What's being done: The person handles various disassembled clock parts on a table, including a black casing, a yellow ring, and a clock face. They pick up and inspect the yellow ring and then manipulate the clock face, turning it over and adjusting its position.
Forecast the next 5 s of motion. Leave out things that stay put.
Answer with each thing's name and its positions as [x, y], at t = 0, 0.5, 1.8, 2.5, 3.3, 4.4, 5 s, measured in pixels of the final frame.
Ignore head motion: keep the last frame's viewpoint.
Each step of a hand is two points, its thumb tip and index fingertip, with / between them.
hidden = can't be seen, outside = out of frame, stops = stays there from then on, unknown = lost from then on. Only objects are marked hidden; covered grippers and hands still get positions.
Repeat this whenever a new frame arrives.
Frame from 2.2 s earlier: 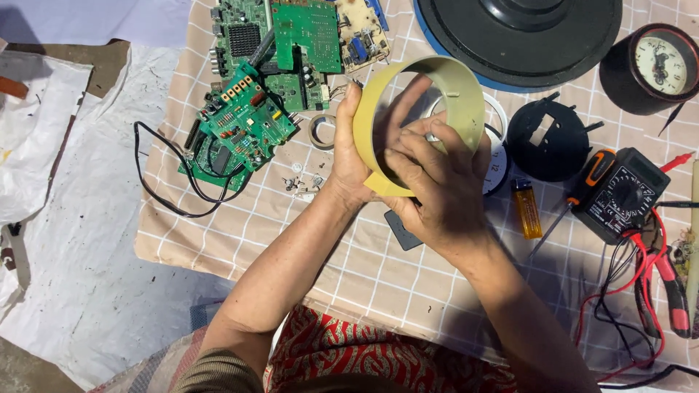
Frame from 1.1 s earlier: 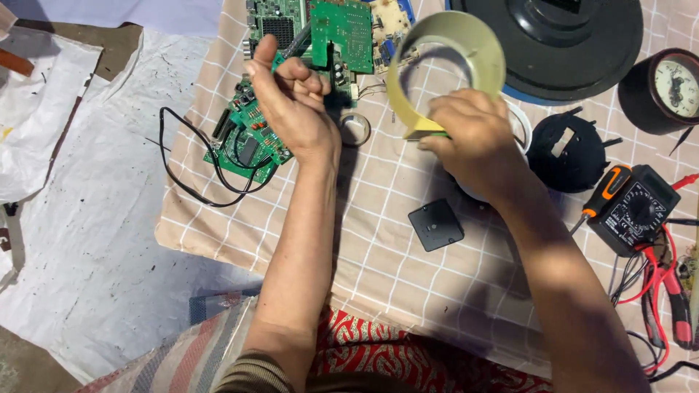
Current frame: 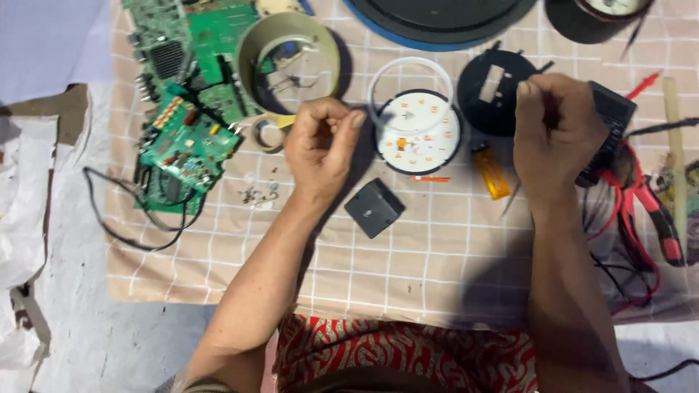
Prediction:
white plastic ring: [411, 97] [411, 97] [414, 103] [435, 119] [443, 108] [438, 107] [424, 110]
white clock face with orange numbers and black rim: [418, 132] [418, 132] [418, 132] [422, 133] [426, 108] stops
left hand: [356, 115]/[344, 119] [375, 119]/[370, 125] [384, 136]/[390, 128] [389, 130]/[400, 122] [383, 125]/[386, 107] [372, 116]/[376, 98] [373, 119]/[377, 99]
right hand: [531, 85]/[533, 90] [512, 95]/[509, 104] [459, 127]/[464, 109] [456, 128]/[476, 113] [472, 115]/[494, 99] [475, 111]/[492, 107] [468, 116]/[475, 113]

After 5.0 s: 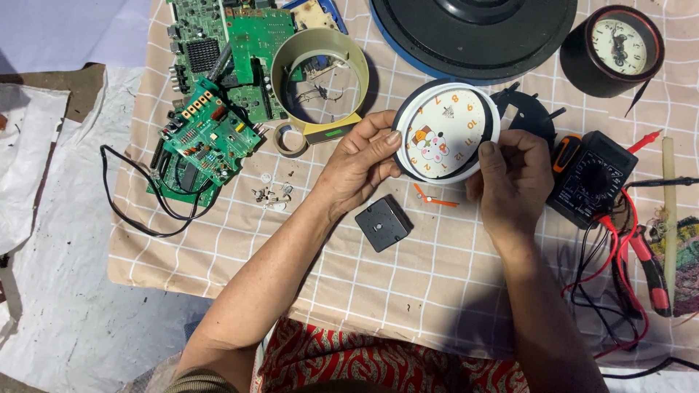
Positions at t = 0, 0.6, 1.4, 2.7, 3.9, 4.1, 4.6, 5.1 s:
white plastic ring: [448, 133] [448, 137] [508, 104] [445, 122] [496, 165] [485, 157] [458, 146] [455, 149]
white clock face with orange numbers and black rim: [441, 131] [442, 133] [428, 123] [437, 124] [437, 124] [443, 131] [453, 143] [450, 146]
left hand: [398, 136]/[403, 118] [397, 136]/[410, 116] [381, 123]/[387, 108] [388, 127]/[398, 111] [394, 127]/[400, 112] [398, 134]/[405, 118] [407, 143]/[414, 127] [406, 146]/[415, 131]
right hand: [488, 144]/[494, 142] [474, 146]/[486, 132] [528, 137]/[548, 126] [430, 168]/[430, 157] [502, 137]/[507, 132] [518, 140]/[507, 140] [494, 141]/[502, 128] [493, 147]/[501, 126]

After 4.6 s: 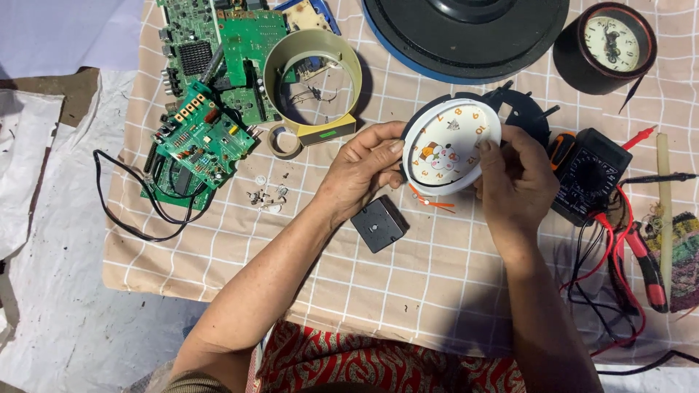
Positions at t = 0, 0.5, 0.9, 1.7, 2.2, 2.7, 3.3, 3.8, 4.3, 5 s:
left hand: [401, 145]/[408, 128] [400, 148]/[409, 132] [397, 143]/[409, 128] [399, 144]/[413, 129] [399, 148]/[416, 126] [397, 148]/[416, 124] [400, 147]/[416, 121] [399, 149]/[415, 125] [413, 161]/[414, 127] [407, 166]/[409, 132]
right hand: [488, 141]/[496, 128] [487, 147]/[495, 125] [483, 148]/[488, 123] [475, 148]/[485, 124] [478, 147]/[483, 127] [483, 146]/[490, 119] [486, 151]/[492, 119] [491, 155]/[496, 125] [492, 153]/[491, 123] [488, 148]/[494, 120]

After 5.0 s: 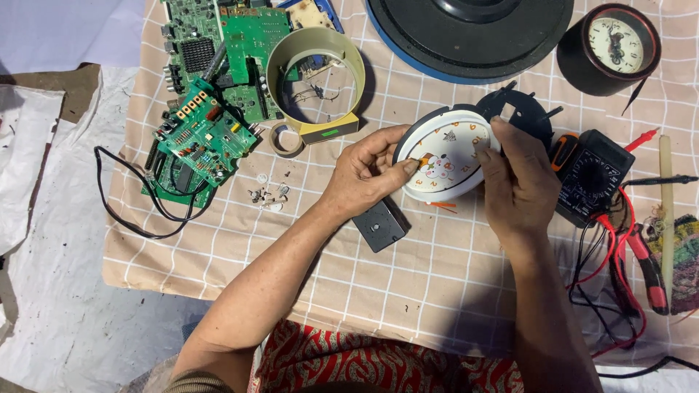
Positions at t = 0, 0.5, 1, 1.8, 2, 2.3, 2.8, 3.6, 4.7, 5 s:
white plastic ring: [448, 156] [447, 158] [453, 159] [457, 154] [459, 157] [461, 158] [469, 164] [451, 171] [485, 148] [481, 152]
white clock face with orange numbers and black rim: [443, 152] [445, 154] [450, 156] [451, 150] [453, 153] [454, 155] [450, 149] [446, 165] [458, 149] [456, 145]
left hand: [410, 166]/[412, 132] [412, 173]/[415, 136] [420, 176]/[424, 136] [403, 147]/[415, 131] [402, 147]/[414, 138] [404, 149]/[415, 147] [401, 146]/[413, 141] [406, 149]/[417, 148] [424, 173]/[429, 113] [415, 166]/[420, 113]
right hand: [491, 148]/[498, 121] [495, 151]/[503, 127] [502, 149]/[512, 132] [484, 151]/[506, 142] [500, 148]/[518, 140] [505, 149]/[519, 141] [507, 151]/[517, 139] [490, 149]/[503, 136] [499, 146]/[510, 133] [497, 142]/[510, 128]

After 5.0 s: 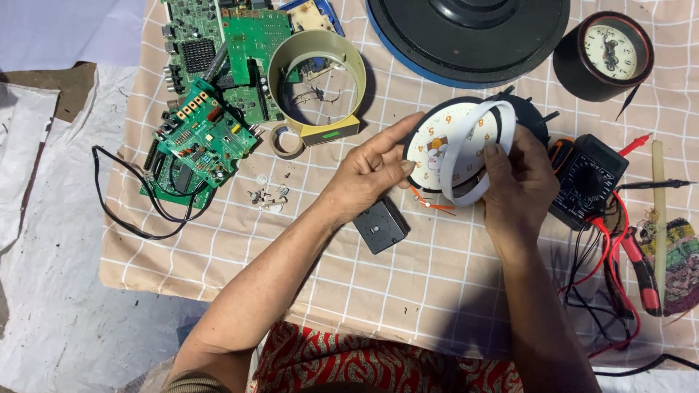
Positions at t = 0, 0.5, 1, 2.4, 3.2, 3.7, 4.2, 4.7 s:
white plastic ring: [477, 153] [451, 157] [445, 163] [441, 169] [441, 169] [438, 160] [429, 162] [428, 164]
white clock face with orange numbers and black rim: [453, 146] [444, 159] [439, 161] [436, 167] [436, 166] [437, 158] [429, 161] [427, 162]
left hand: [414, 166]/[418, 114] [403, 145]/[415, 124] [401, 144]/[413, 125] [401, 141]/[414, 127] [420, 167]/[420, 128] [413, 163]/[413, 126] [412, 154]/[402, 140] [410, 153]/[399, 141]
right hand: [494, 143]/[506, 129] [492, 145]/[502, 127] [485, 149]/[490, 132] [485, 150]/[486, 133] [482, 150]/[486, 135] [481, 155]/[482, 140] [473, 161]/[479, 141] [475, 163]/[480, 147]

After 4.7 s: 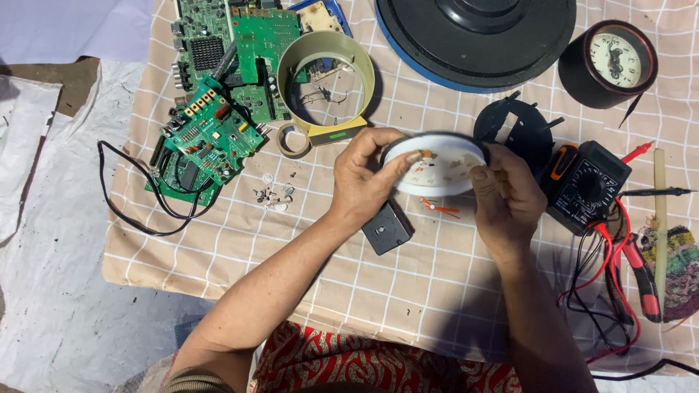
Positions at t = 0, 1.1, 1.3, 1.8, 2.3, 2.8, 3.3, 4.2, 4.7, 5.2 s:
white plastic ring: [434, 166] [438, 159] [439, 159] [447, 168] [438, 154] [436, 151] [425, 141] [428, 154] stops
white clock face with orange numbers and black rim: [433, 164] [433, 158] [434, 159] [443, 167] [435, 152] [434, 149] [423, 141] [426, 154] stops
left hand: [416, 154]/[406, 142] [411, 144]/[404, 142] [415, 147]/[407, 145] [416, 150]/[416, 149] [413, 151]/[407, 142] [420, 150]/[407, 146] [403, 136]/[397, 133] [419, 151]/[406, 143] stops
right hand: [480, 166]/[485, 150] [490, 162]/[489, 153] [482, 161]/[482, 162] [493, 164]/[492, 172] [487, 162]/[483, 162] [475, 169]/[479, 166] [458, 171]/[456, 169] [465, 165]/[464, 160] [468, 163]/[464, 163] [459, 170]/[456, 167]

